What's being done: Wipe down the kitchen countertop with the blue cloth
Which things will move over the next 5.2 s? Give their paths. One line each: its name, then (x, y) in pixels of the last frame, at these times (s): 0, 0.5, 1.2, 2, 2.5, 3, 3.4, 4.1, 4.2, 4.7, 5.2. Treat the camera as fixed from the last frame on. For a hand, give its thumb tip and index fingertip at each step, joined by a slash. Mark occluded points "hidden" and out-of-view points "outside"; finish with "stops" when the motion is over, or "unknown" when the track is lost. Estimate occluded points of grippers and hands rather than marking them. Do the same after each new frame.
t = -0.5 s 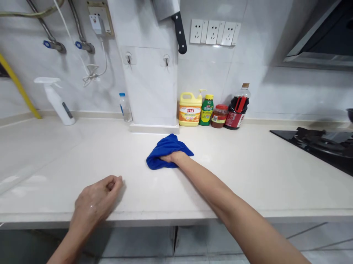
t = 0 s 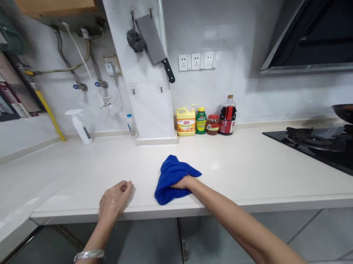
blue cloth: (171, 156) (174, 153) (163, 170) (164, 181) (163, 187) (147, 170) (138, 159) (116, 168) (116, 172) (145, 180) (152, 184)
left hand: (129, 182)/(129, 192) (128, 182)/(128, 192) (157, 191)/(159, 180) (161, 181)/(159, 177) (180, 181)/(173, 171) unknown

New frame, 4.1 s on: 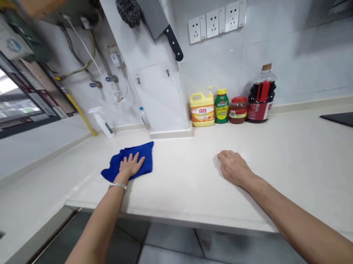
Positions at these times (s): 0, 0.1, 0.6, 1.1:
blue cloth: (130, 162) (130, 166) (155, 178) (162, 183)
left hand: (143, 157)/(137, 153) (146, 162)/(138, 157) (177, 175)/(168, 164) (172, 183)/(170, 170)

